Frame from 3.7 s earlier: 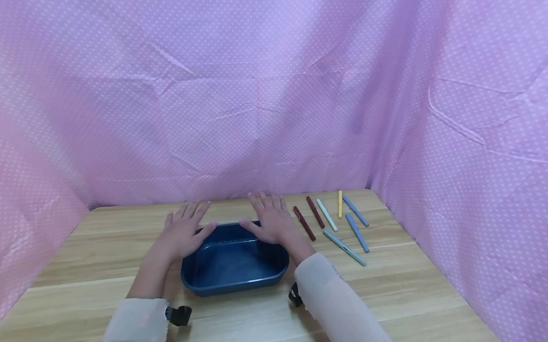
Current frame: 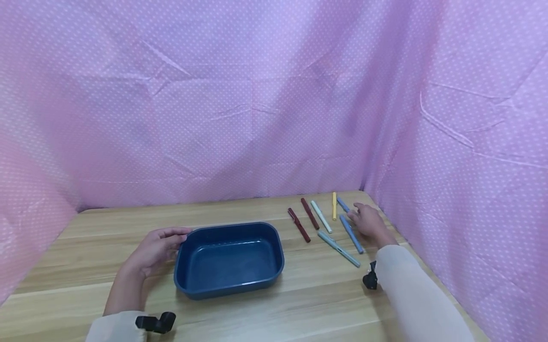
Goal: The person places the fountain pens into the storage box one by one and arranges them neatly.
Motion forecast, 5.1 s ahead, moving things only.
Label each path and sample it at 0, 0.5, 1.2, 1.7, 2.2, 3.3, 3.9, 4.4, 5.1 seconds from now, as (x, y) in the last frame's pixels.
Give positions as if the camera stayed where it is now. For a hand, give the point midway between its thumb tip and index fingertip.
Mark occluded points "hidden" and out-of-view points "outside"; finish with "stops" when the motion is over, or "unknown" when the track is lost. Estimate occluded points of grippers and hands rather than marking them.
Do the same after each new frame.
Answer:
blue fountain pen: (348, 210) (348, 209) (347, 210) (349, 210) (352, 211) (348, 209) (343, 207) (335, 207) (322, 209)
right hand: (352, 209) (350, 212) (349, 213) (352, 211) (354, 209) (353, 205) (347, 204) (340, 204) (326, 205)

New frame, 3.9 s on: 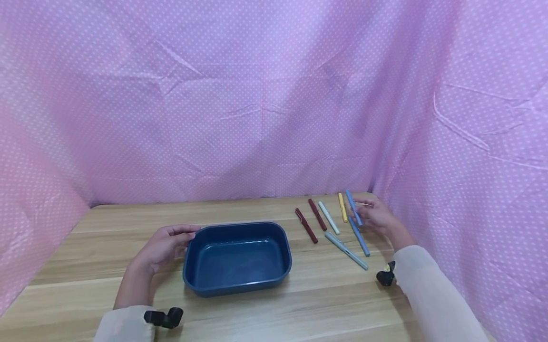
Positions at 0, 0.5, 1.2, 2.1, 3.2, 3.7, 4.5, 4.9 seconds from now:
blue fountain pen: (354, 208) (346, 208) (333, 210) (312, 209) (287, 215) (274, 224) (247, 238) (238, 245)
right hand: (355, 205) (348, 205) (334, 206) (313, 205) (286, 211) (272, 219) (244, 233) (233, 241)

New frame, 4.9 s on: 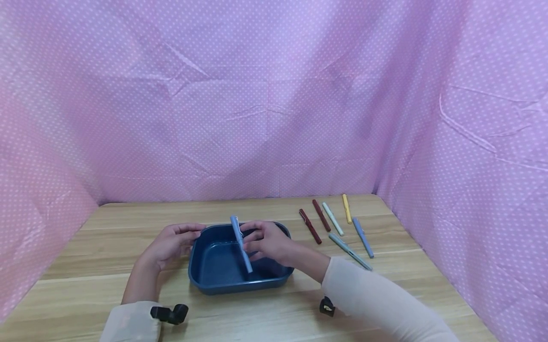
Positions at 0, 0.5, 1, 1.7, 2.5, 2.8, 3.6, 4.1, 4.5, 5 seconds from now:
blue fountain pen: (242, 244) (231, 250) (221, 256) (216, 260) stops
right hand: (238, 240) (227, 244) (218, 253) (212, 260) (208, 263) (209, 264) (214, 262) (222, 249) (228, 238) (239, 218)

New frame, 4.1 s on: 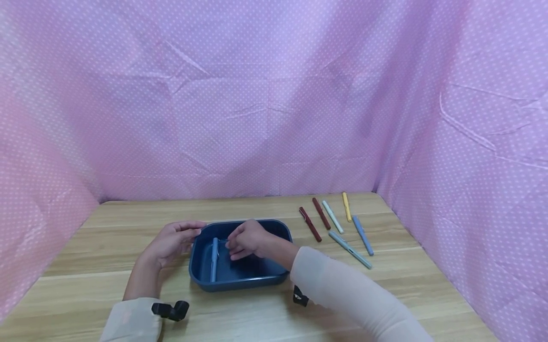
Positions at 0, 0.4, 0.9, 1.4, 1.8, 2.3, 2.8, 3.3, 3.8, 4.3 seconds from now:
right hand: (222, 247) (228, 236) (240, 216) (261, 204) (280, 200) (300, 201) (319, 200) (335, 206) (351, 214) (361, 221)

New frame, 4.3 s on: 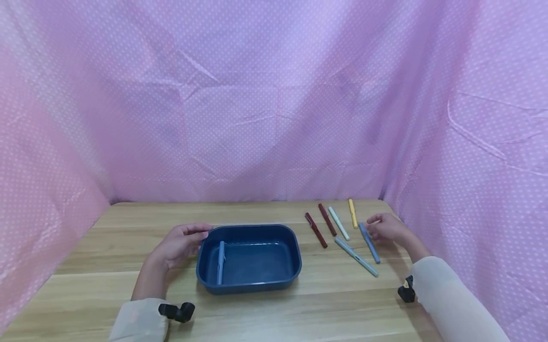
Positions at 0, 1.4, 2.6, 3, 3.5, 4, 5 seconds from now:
blue fountain pen: (370, 243) (372, 244) (350, 226) (339, 221) (328, 219) (316, 219) (291, 220)
right hand: (369, 228) (366, 241) (340, 219) (331, 214) (319, 215) (305, 213) (278, 216)

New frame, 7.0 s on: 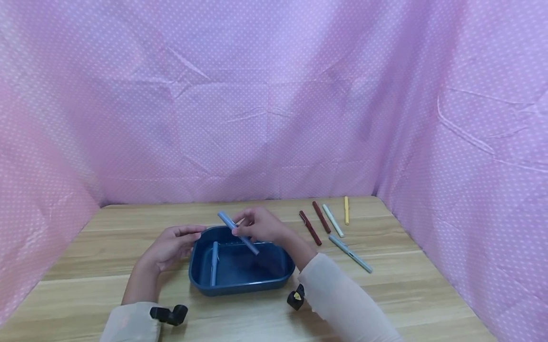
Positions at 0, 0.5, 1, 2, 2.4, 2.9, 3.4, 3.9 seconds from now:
blue fountain pen: (239, 233) (232, 238) (227, 245) (230, 260) (228, 260) (225, 262) stops
right hand: (228, 230) (221, 236) (217, 242) (221, 259) (221, 261) (217, 262) stops

